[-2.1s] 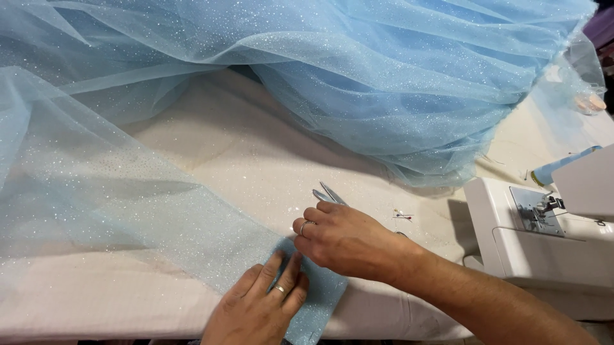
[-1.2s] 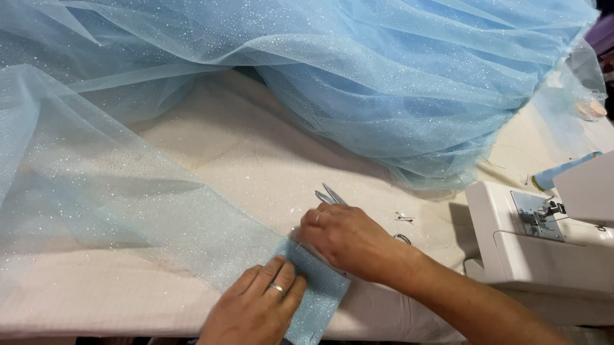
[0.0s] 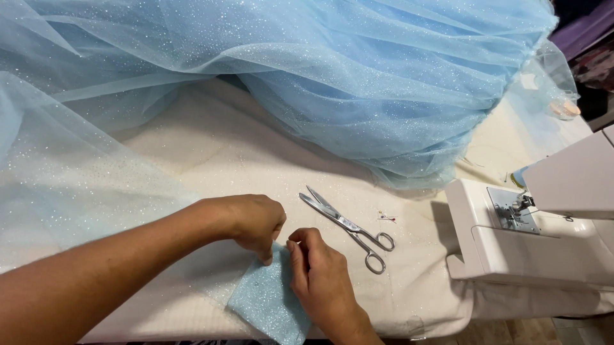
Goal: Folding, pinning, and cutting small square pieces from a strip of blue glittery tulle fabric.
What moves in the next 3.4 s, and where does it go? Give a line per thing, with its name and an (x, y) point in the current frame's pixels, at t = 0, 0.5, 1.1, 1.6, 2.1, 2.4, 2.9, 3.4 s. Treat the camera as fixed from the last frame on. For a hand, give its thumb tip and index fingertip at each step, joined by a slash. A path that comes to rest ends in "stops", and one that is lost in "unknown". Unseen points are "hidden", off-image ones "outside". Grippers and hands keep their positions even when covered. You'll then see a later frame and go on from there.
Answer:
blue glittery tulle strip with folded end: (269, 292) (270, 293) (272, 295) (271, 295) (272, 290) (265, 287) (261, 280) (266, 275)
left hand: (267, 264)/(266, 244) (270, 259)/(269, 249) (274, 264)/(276, 258) (272, 264)/(273, 260) (243, 241)/(246, 221) (199, 190)/(221, 196) (225, 310)/(234, 303) (200, 285)/(199, 249)
right hand: (293, 246)/(294, 242) (296, 247)/(295, 249) (296, 242)/(295, 248) (292, 244)/(291, 251) (280, 273)/(279, 258) (250, 299)/(267, 269) (245, 299)/(245, 274) (258, 316)/(238, 289)

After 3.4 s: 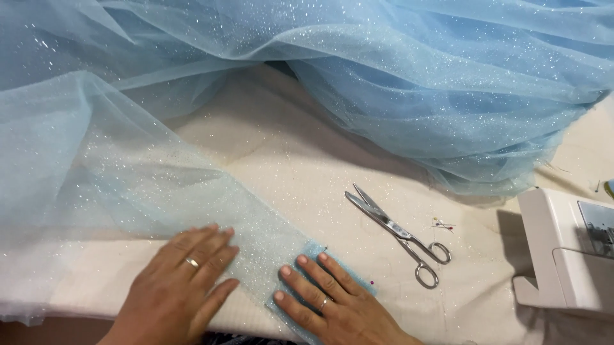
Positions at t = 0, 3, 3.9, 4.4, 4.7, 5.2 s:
blue glittery tulle strip with folded end: (305, 283) (328, 303) (344, 305) (342, 305) (343, 307) (344, 315)
left hand: (239, 284)/(239, 247) outside (214, 164)/(190, 106) (162, 108)/(133, 78) (201, 190)/(200, 146) outside/(309, 336)
right hand: (296, 326)/(276, 295) outside/(313, 332) outside/(319, 336) outside/(324, 321) outside/(326, 335) outside/(329, 340)

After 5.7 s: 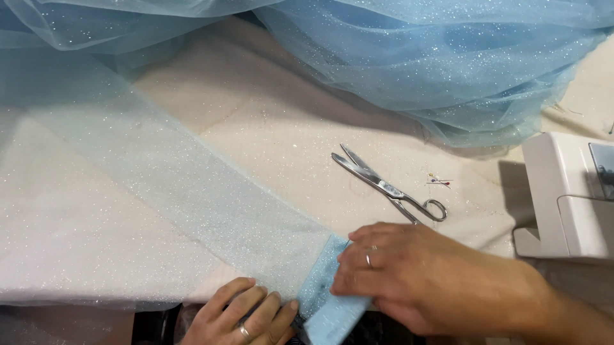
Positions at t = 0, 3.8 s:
blue glittery tulle strip with folded end: (328, 292) (272, 253)
left hand: (294, 317)/(296, 304) (250, 299)/(251, 318)
right hand: (355, 302)/(333, 297) (285, 218)/(265, 206)

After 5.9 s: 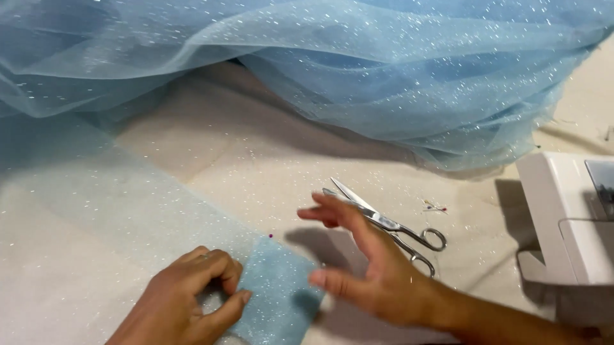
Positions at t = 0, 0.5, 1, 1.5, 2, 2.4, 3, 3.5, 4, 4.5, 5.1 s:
blue glittery tulle strip with folded end: (276, 289) (271, 290) (274, 291) (268, 284) (267, 283) (256, 284) (246, 292) (249, 289) (248, 293) (276, 287) (283, 286)
sewing pin with dark red head: (271, 236) (271, 236) (271, 236) (271, 236) (271, 236) (271, 236) (271, 236) (271, 236) (271, 236) (249, 230) (254, 231)
left hand: (244, 298)/(226, 298) (230, 289)/(208, 294) (239, 291)/(228, 278) (239, 289)/(250, 250) (240, 283)/(253, 237) (239, 280)/(254, 234) (201, 293)/(249, 238) (204, 297)/(247, 238) (245, 316)/(249, 300) (296, 316)/(268, 281) (295, 318)/(276, 267)
right hand: (314, 275)/(314, 194) (293, 274)/(271, 215) (302, 288)/(274, 207) (293, 260)/(269, 242) (295, 263)/(272, 245) (260, 317)/(253, 309) outside/(222, 307) outside/(247, 313) (252, 339)/(242, 317) (264, 240)/(247, 228) (267, 226)/(254, 229)

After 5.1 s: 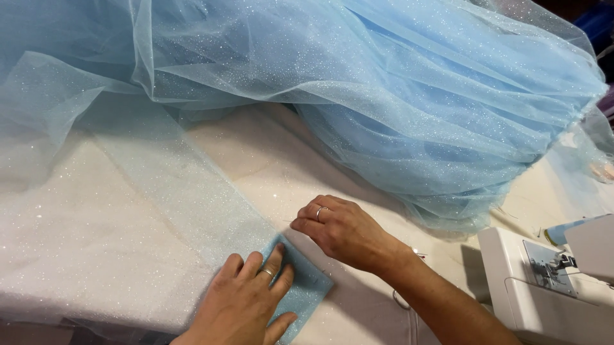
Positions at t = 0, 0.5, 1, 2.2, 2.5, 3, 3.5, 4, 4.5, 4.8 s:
blue glittery tulle strip with folded end: (292, 286) (292, 285) (293, 287) (276, 293) stops
sewing pin with dark red head: (290, 228) (286, 236) (284, 236) (290, 235) (289, 237) stops
left hand: (295, 317)/(289, 268) (295, 318)/(288, 270) (301, 313)/(285, 268) (266, 246)/(276, 251) (278, 253)/(278, 224) (270, 254)/(272, 236) (275, 249)/(273, 238) (272, 250)/(275, 246) (275, 262)/(273, 248) (276, 258)/(273, 247)
right hand: (304, 225)/(292, 225) (304, 238)/(288, 236) (302, 237)/(287, 237) (296, 244)/(294, 235) (294, 249)/(294, 236) (296, 248)/(296, 235) (300, 251)/(299, 231) (297, 252)/(298, 243) stops

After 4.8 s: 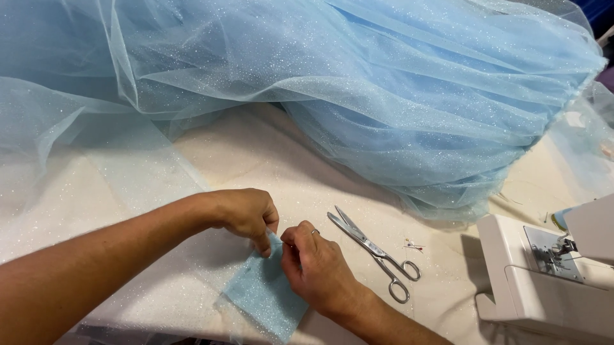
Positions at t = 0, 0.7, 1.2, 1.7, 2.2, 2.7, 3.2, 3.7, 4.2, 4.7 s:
left hand: (266, 257)/(264, 247) (266, 257)/(265, 244) (265, 255)/(273, 250) (264, 254)/(269, 252) (264, 254)/(269, 251) (264, 252)/(277, 252) (266, 252)/(273, 250) (263, 253)/(270, 248) (269, 244)/(262, 231) (214, 172)/(239, 157)
right hand: (286, 249)/(288, 243) (285, 234)/(287, 225) (286, 231)/(290, 215) (287, 235)/(286, 222) (288, 232)/(285, 217) (288, 235)/(293, 195) (284, 237)/(290, 200) (285, 238)/(292, 209) (259, 297)/(262, 257) (251, 322)/(242, 266)

